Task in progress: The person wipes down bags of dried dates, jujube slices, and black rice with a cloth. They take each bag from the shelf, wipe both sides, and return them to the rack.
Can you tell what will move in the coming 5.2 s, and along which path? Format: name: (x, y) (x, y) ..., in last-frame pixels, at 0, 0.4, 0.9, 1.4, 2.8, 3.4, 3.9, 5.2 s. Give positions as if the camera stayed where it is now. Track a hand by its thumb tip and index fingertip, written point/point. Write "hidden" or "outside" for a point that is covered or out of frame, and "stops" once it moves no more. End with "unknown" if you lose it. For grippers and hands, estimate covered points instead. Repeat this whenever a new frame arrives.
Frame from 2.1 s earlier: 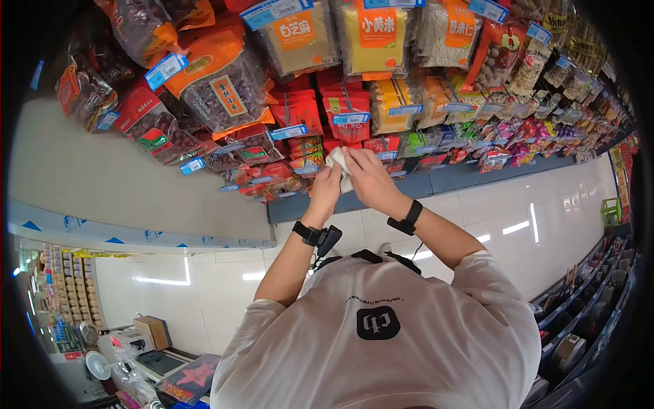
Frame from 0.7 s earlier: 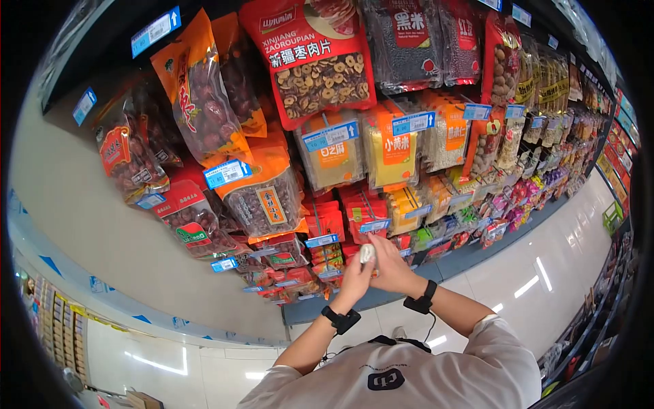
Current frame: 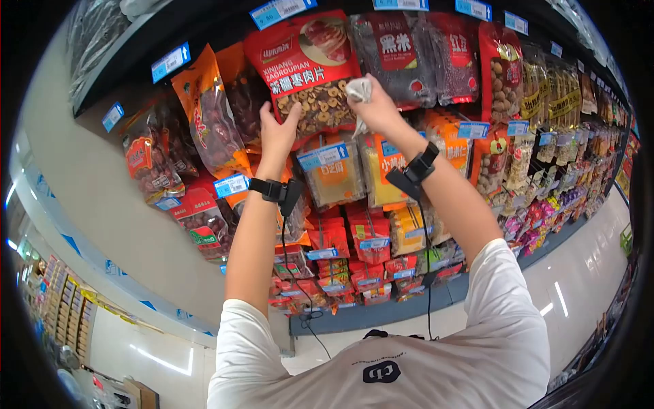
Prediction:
white cloth: (359, 94) (350, 94) (372, 87) (399, 184) (417, 266) (391, 308) (396, 263) (403, 251)
red bag of jujube slices: (310, 77) (307, 77) (307, 83) (324, 170) (360, 230) (346, 270) (346, 272) (369, 284)
left hand: (297, 106)/(269, 104) (300, 100)/(296, 93) (277, 90)/(276, 87) (316, 212)/(309, 194) (361, 256)/(355, 243) (341, 291)/(341, 276) (354, 298)/(346, 285) (371, 317)/(365, 306)
right hand: (349, 96)/(362, 76) (340, 98)/(347, 85) (355, 82)/(358, 76) (385, 187)/(399, 163) (420, 267)/(413, 247) (394, 301)/(386, 289) (394, 271)/(392, 251) (409, 259)/(405, 235)

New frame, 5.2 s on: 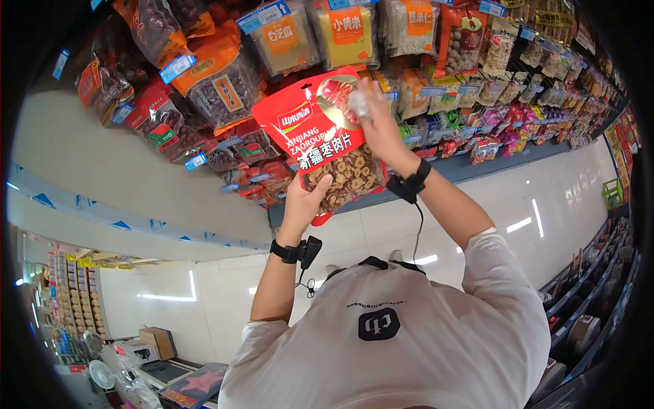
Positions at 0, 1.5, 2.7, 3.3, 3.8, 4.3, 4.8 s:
white cloth: (359, 102) (361, 86) (326, 158) (382, 124) (337, 169) (351, 167) (340, 162)
red bag of jujube slices: (325, 141) (334, 148) (338, 132) (329, 126) (315, 128) (308, 134) (305, 129)
left hand: (329, 176)/(323, 166) (336, 196)/(327, 183) (346, 185)/(335, 170) (316, 164)/(320, 148) (297, 145)/(325, 134) (289, 146)/(317, 132) (312, 151)/(321, 135)
right hand: (367, 112)/(359, 85) (362, 90)/(359, 67) (345, 164)/(317, 137) (373, 132)/(374, 105) (351, 167)/(331, 149) (360, 168)/(336, 155) (345, 171)/(322, 153)

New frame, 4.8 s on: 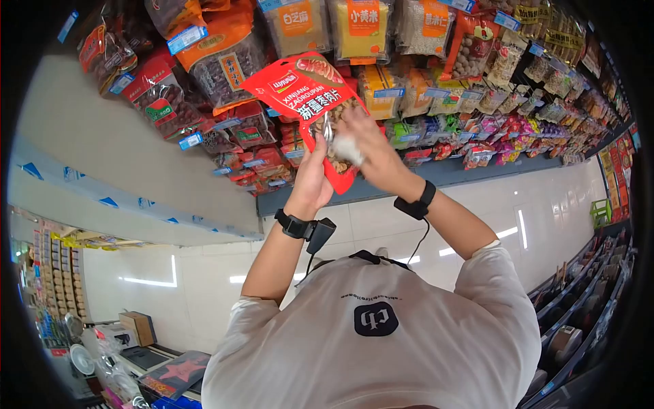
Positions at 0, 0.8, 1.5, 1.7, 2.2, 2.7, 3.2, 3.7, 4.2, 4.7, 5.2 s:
white cloth: (347, 149) (328, 158) (379, 96) (384, 120) (380, 123) (376, 126) (371, 129) (377, 82) (341, 103) (336, 157) (375, 118)
red bag of jujube slices: (315, 112) (345, 116) (349, 110) (354, 96) (358, 126) (358, 138) (346, 135) (344, 137) (363, 144) (357, 133) (383, 134)
left hand: (320, 135)/(330, 121) (349, 170)/(345, 138) (352, 178)/(337, 135) (351, 164)/(347, 122) (330, 138)/(304, 111) (327, 164)/(335, 152) (338, 169)/(335, 156) (344, 175)/(339, 160) (356, 177)/(349, 163) (346, 169)/(339, 159) (376, 164)/(367, 147)
right hand: (350, 160)/(330, 138) (344, 155)/(316, 132) (368, 111)/(364, 87) (361, 121)/(363, 104) (394, 129)/(384, 114) (402, 136)/(385, 120) (369, 129)/(368, 96) (371, 92)/(384, 61) (344, 113)/(346, 71) (347, 161)/(327, 137) (383, 128)/(379, 92)

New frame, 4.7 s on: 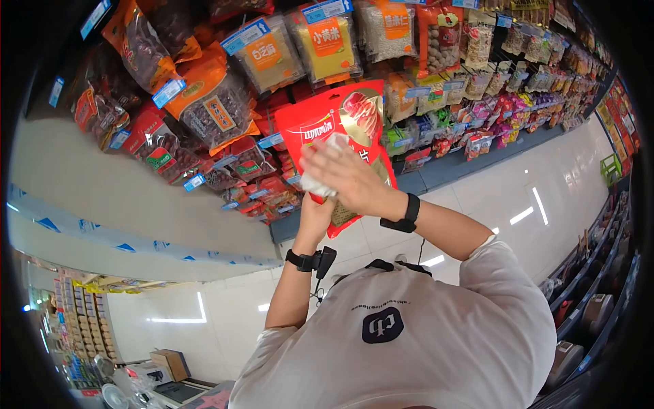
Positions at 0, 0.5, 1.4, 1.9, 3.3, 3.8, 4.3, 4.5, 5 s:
white cloth: (318, 180) (348, 135) (390, 121) (394, 140) (355, 194) (320, 181) (303, 177) (297, 152) (325, 165)
red bag of jujube slices: (339, 151) (365, 147) (365, 146) (362, 134) (328, 151) (291, 158) (288, 156) (302, 154) (299, 150)
left hand: (335, 187)/(328, 179) (363, 178)/(353, 163) (370, 176)/(364, 166) (365, 167)/(361, 156) (323, 171)/(331, 163) (273, 175)/(294, 162) (269, 171)/(287, 158) (283, 167)/(300, 157) (286, 172)/(292, 162)
right hand: (330, 181)/(306, 163) (359, 142)/(346, 110) (397, 128)/(389, 99) (398, 145)/(389, 118) (368, 194)/(338, 190) (332, 191)/(315, 185) (319, 176)/(300, 172) (312, 156)/(291, 142) (336, 170)/(319, 157)

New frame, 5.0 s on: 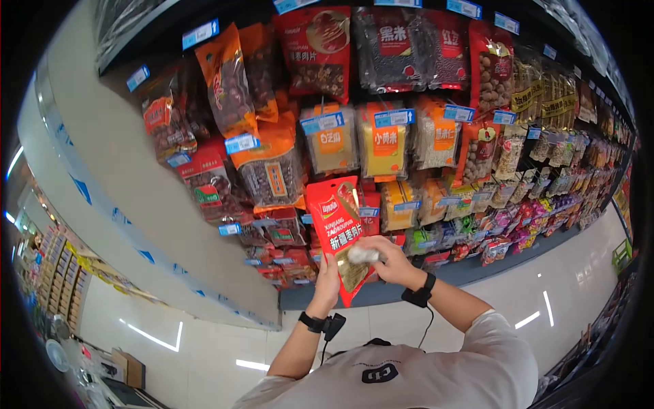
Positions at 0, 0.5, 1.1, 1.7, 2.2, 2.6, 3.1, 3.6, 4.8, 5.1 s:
white cloth: (362, 255) (364, 228) (367, 189) (384, 93) (380, 56) (377, 55) (381, 56) (367, 55) (434, 304) (441, 328)
red bag of jujube slices: (341, 235) (362, 193) (304, 179) (317, 89) (324, 60) (319, 60) (323, 64) (322, 56) stops
blue price tag holder: (294, 4) (294, 4) (294, 4) (294, 4) outside outside outside outside outside outside
left hand: (326, 252)/(332, 244) (384, 265)/(359, 225) (290, 212)/(264, 185) (277, 102)/(263, 82) (293, 16)/outside outside (278, 0)/outside (282, 19)/(292, 3) (301, 361)/(297, 362) (303, 347)/(304, 352)
right hand: (370, 261)/(359, 247) (373, 226)/(385, 201) (334, 193)/(351, 183) (360, 95)/(366, 81) (359, 57)/(359, 52) (358, 53)/(354, 50) (363, 55)/(357, 53) (347, 54)/(352, 49) (430, 296)/(436, 294) (450, 316)/(446, 316)

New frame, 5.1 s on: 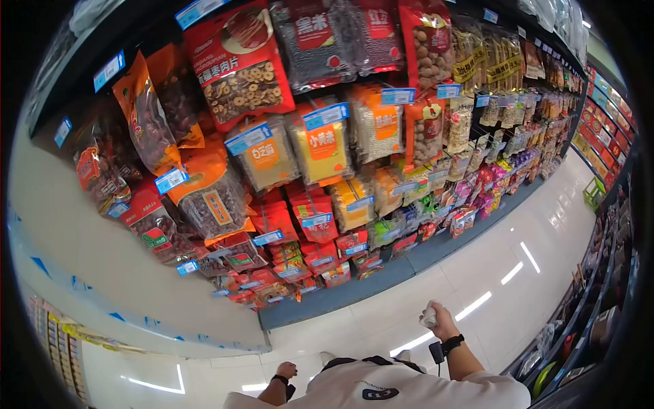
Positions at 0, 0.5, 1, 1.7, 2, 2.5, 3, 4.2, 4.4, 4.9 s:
white cloth: (428, 316) (443, 302) (386, 277) (376, 189) (368, 47) (337, 48) (352, 43) (372, 169) (368, 191) (368, 202)
bag of black rice: (315, 43) (315, 43) (315, 43) (315, 43) (315, 43) (314, 42) (325, 30) (369, 205) (371, 208) (372, 194)
left hand: (296, 365)/(299, 370) (321, 364)/(323, 361) (384, 268)/(381, 260) (355, 178)/(350, 174) (298, 49)/(279, 45) (308, 41)/(294, 42) (319, 34)/(305, 31) (373, 217)/(358, 198) (373, 219)/(359, 201) (375, 214)/(364, 195)
right hand: (433, 302)/(429, 303) (449, 293)/(445, 296) (386, 264)/(385, 257) (372, 191)/(367, 179) (370, 38)/(361, 36) (337, 37)/(342, 33) (351, 31)/(348, 27) (379, 185)/(363, 169) (375, 199)/(359, 182) (378, 215)/(360, 208)

